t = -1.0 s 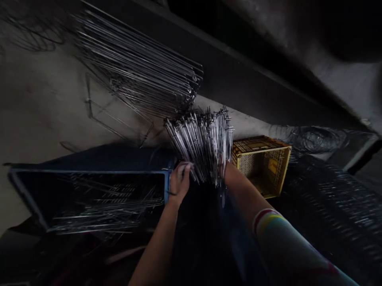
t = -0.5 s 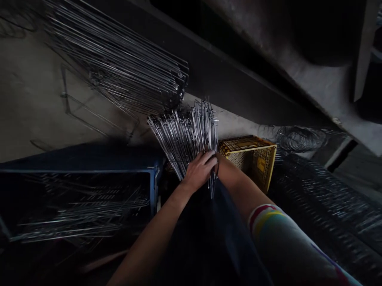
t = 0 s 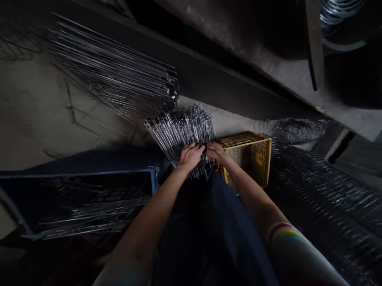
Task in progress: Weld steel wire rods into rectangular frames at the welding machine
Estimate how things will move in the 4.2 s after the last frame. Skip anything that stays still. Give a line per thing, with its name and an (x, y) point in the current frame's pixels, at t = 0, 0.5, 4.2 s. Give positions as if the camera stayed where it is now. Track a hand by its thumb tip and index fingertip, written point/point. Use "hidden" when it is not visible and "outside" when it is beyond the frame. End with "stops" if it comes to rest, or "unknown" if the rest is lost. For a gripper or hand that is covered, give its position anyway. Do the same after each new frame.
thin tie wire: hidden (198, 174) (192, 164)
left hand: (200, 150)/(204, 151) (195, 158)/(198, 155) (175, 154)/(176, 155)
right hand: (204, 151)/(206, 149) (206, 176)/(199, 176) (208, 144)/(205, 145)

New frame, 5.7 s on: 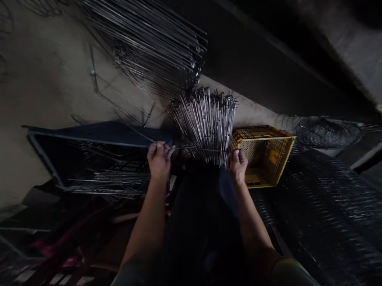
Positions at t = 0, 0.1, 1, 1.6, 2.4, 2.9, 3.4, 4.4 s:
thin tie wire: (200, 150) (203, 152) (215, 166) (225, 166) (220, 168) (222, 166) (215, 160) (222, 172)
left hand: (164, 145)/(166, 146) (172, 145)/(175, 146) unknown

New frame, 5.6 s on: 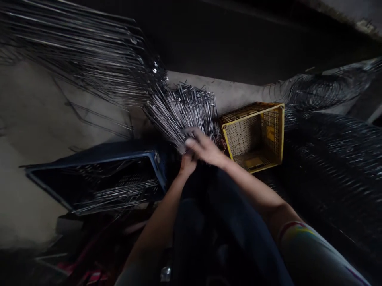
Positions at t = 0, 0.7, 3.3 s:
bundle of steel wire frames: (184, 115) (184, 115) (199, 115)
right hand: (189, 143)/(186, 140) (199, 155)/(195, 152) (212, 121)/(212, 116)

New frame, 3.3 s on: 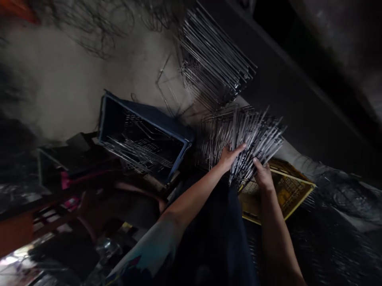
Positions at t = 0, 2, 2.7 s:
bundle of steel wire frames: (242, 143) (253, 128) (253, 128)
left hand: (245, 144)/(243, 143) (197, 187)/(200, 186) (180, 207)/(181, 197)
right hand: (254, 158)/(254, 153) (210, 175)/(208, 169) (194, 179)/(194, 176)

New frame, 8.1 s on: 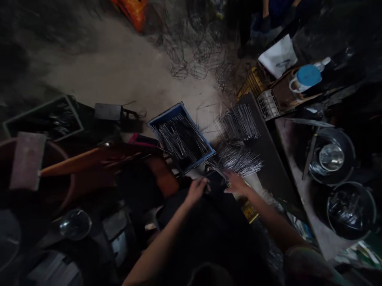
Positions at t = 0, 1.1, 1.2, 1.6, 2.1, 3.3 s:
bundle of steel wire frames: (239, 159) (239, 159) (239, 159) (243, 161) (240, 161) (233, 104)
thin tie wire: (214, 171) (220, 169) (224, 176) hidden hidden hidden
right hand: (228, 191)/(225, 177) (218, 184)/(219, 173) (224, 183)/(224, 178) (251, 173)/(246, 174) (241, 168)/(239, 167) (237, 120)/(246, 117)

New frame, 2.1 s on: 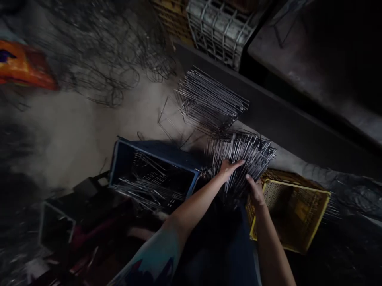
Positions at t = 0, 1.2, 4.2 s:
bundle of steel wire frames: (242, 163) outside (105, 118)

